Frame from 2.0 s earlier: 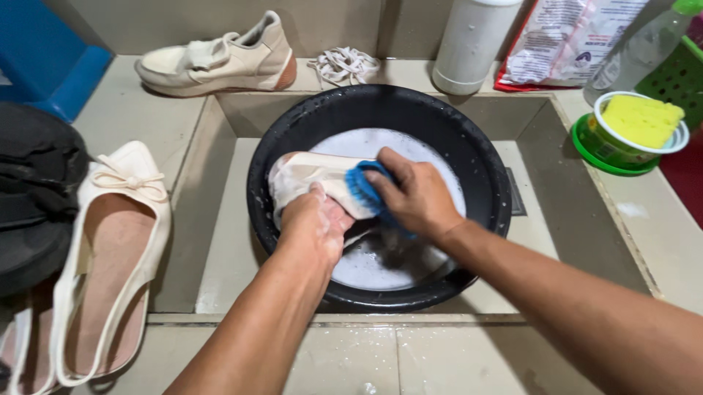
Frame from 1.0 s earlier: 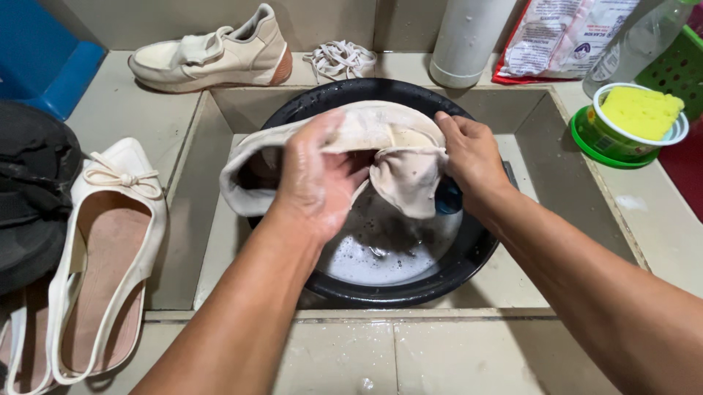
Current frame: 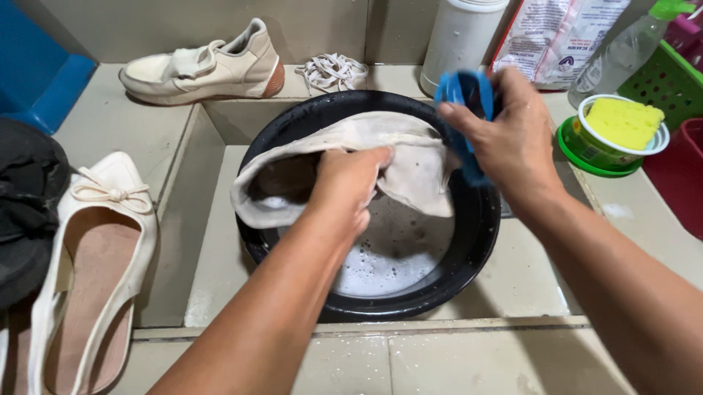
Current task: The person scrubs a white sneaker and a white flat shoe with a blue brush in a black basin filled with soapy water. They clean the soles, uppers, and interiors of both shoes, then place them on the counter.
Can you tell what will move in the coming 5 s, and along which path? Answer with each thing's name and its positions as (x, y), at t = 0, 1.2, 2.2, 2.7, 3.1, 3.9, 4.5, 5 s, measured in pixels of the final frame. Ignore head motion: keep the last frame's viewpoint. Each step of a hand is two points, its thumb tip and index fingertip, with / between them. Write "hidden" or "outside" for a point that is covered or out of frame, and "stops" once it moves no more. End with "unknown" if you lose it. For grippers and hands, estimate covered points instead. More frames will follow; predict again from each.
wet white sneaker: (351, 140) (306, 169) (348, 164) (368, 175) (367, 191) (389, 176) (345, 186) (313, 135)
blue scrub brush: (466, 123) (387, 155) (443, 162) (484, 167) (481, 199) (465, 165) (465, 231) (423, 232)
left hand: (390, 151)/(384, 158) (359, 154)/(370, 153) (347, 162)/(359, 161) (364, 149)/(375, 162) (374, 162)/(378, 175) (368, 217)/(373, 212) (309, 167)/(302, 131) (268, 146)/(317, 139)
right hand: (439, 105)/(470, 101) (383, 156)/(413, 142) (422, 130)/(440, 134) (467, 121)/(466, 127) (445, 165)/(452, 169) (437, 122)/(446, 119) (422, 181)/(417, 189) (402, 172)/(404, 172)

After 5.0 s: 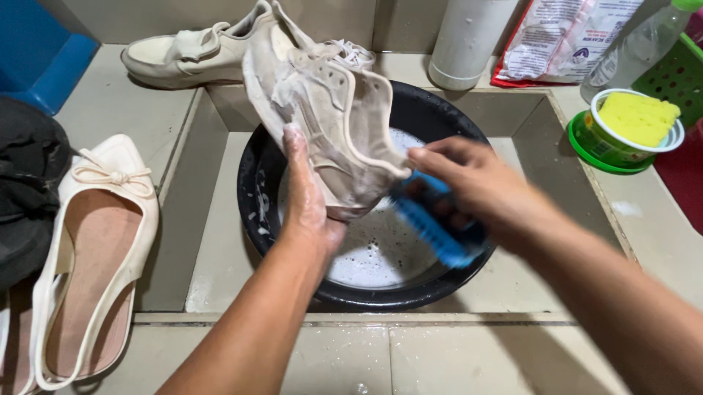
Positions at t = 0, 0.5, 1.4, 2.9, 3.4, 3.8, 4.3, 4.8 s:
wet white sneaker: (327, 121) (351, 135) (379, 129) (381, 132) (378, 118) (373, 139) (382, 150) (392, 152)
blue scrub brush: (437, 222) (413, 184) (415, 191) (419, 198) (411, 192) (440, 153) (431, 176) (455, 175)
left hand: (282, 131)/(329, 126) (314, 128)/(357, 137) (347, 117)/(374, 141) (344, 125)/(372, 142) (335, 125)/(364, 134) (337, 136)/(367, 149) (340, 141)/(371, 156) (355, 149)/(370, 171)
right hand: (418, 160)/(419, 161) (411, 203)/(387, 140) (427, 211)/(400, 178) (450, 213)/(397, 183) (424, 233)/(401, 186) (464, 175)/(411, 149) (467, 183)/(412, 170) (445, 181)/(428, 187)

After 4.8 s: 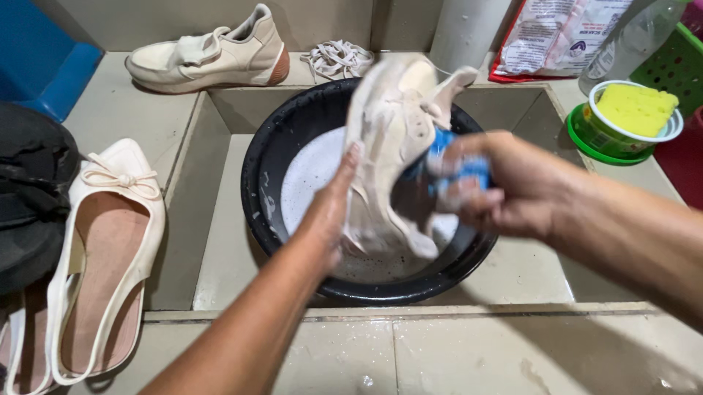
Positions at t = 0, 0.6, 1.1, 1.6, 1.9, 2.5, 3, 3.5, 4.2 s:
wet white sneaker: (387, 148) (379, 148) (373, 156) (362, 159) (334, 148) (357, 149) (312, 96) (180, 79) (148, 75)
blue scrub brush: (448, 170) (414, 164) (430, 158) (420, 172) (457, 175) (464, 200) (452, 192) (410, 191) (385, 199)
left hand: (349, 146)/(366, 169) (344, 142)/(355, 157) (338, 148)/(368, 167) (330, 151)/(362, 171) (289, 138)/(332, 154) (345, 134)/(327, 131) (279, 95)/(270, 96) (147, 111)/(197, 79) (138, 104)/(162, 92)
right hand: (438, 176)/(423, 182) (415, 175)/(414, 129) (459, 180)/(408, 151) (460, 199)/(401, 162) (477, 207)/(433, 150) (482, 231)/(453, 171) (462, 227)/(454, 166) (410, 200)/(413, 186) (380, 224)/(394, 187)

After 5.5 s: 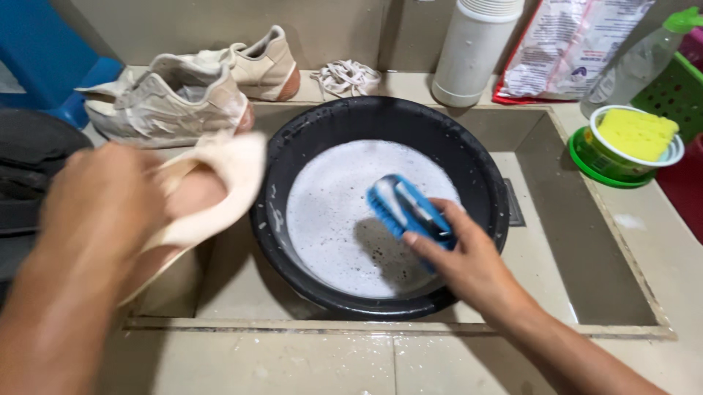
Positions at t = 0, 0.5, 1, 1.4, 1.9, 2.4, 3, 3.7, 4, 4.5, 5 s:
blue scrub brush: (409, 214) (440, 181) (431, 190) (434, 194) (476, 176) (482, 169) (398, 180) (404, 187) (381, 203) (395, 197) (395, 209)
white slingback flat with bow: (192, 203) (364, 204) (360, 212) (372, 215) (384, 141) (311, 148) (361, 223) (368, 235) (358, 254) (371, 248) (371, 249)
left hand: (168, 199)/(172, 182) (353, 206)/(348, 190) (343, 202)/(333, 204) (382, 186)/(382, 194) (351, 94)/(374, 108) (372, 98)/(375, 106) (335, 176)/(360, 175) (355, 189)/(372, 190) stops
right hand: (405, 237)/(413, 209) (433, 192)/(453, 166) (427, 199)/(437, 177) (430, 196)/(442, 179) (490, 188)/(481, 164) (502, 174)/(485, 168) (391, 215)/(405, 157) (407, 220)/(422, 165) (391, 232)/(408, 176) (402, 223)/(418, 167) (397, 237)/(411, 175)

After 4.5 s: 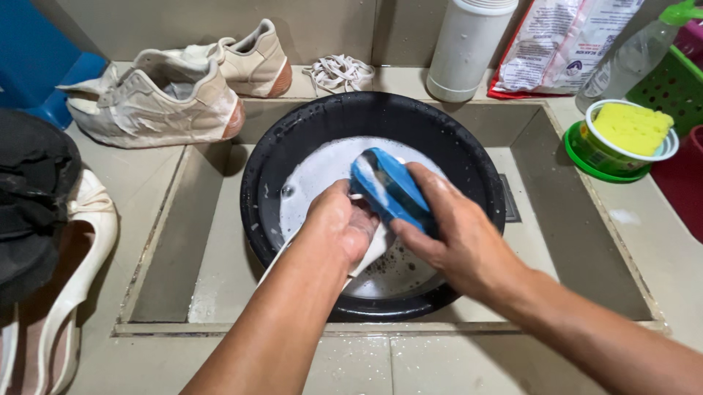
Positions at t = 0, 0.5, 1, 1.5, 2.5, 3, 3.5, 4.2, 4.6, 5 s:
blue scrub brush: (392, 192) (393, 205) (411, 172) (389, 174) (387, 182) (390, 164) (400, 156) (406, 165) (432, 147) (427, 165)
white slingback flat with bow: (368, 244) (368, 245) (375, 229) (376, 250) (363, 253) (361, 230) (349, 227) (348, 232) (331, 196) (312, 198)
left hand: (350, 183)/(370, 181) (353, 185)/(373, 184) (356, 184)/(376, 184) (354, 177)/(380, 174) (360, 164)/(382, 166) (357, 159)/(377, 159) (369, 193)/(379, 175) (373, 183)/(384, 170) (377, 187)/(380, 177) (344, 218)/(367, 195)
right hand: (399, 218)/(416, 162) (394, 233)/(409, 170) (402, 208)/(421, 150) (392, 217)/(406, 153) (387, 221)/(409, 155) (389, 201)/(413, 146) (398, 197)/(420, 145) (399, 199)/(424, 136) (429, 160)/(442, 129) (412, 186)/(435, 137)

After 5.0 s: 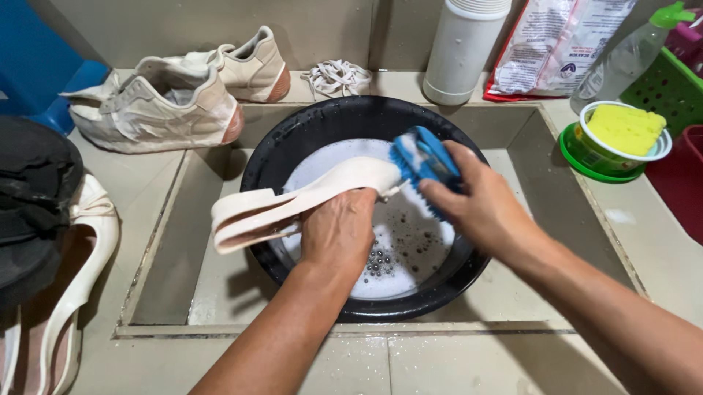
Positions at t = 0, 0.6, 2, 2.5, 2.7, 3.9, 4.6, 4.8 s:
blue scrub brush: (426, 165) (390, 172) (414, 160) (418, 149) (408, 140) (409, 158) (419, 168) (390, 215)
white slingback flat with bow: (313, 197) (303, 196) (371, 187) (367, 176) (376, 174) (364, 184) (358, 187) (357, 173)
left hand: (344, 218)/(367, 195) (342, 216)/(363, 199) (387, 155)/(400, 149) (377, 130)/(385, 123) (373, 115)/(391, 113) (368, 179)/(380, 185) (351, 180)/(365, 191) (353, 176)/(367, 190)
right hand: (411, 186)/(434, 137) (398, 199)/(415, 151) (414, 191)/(440, 120) (418, 194)/(443, 126) (411, 180)/(441, 113) (417, 208)/(418, 157) (423, 223)/(408, 159) (421, 245)/(400, 185)

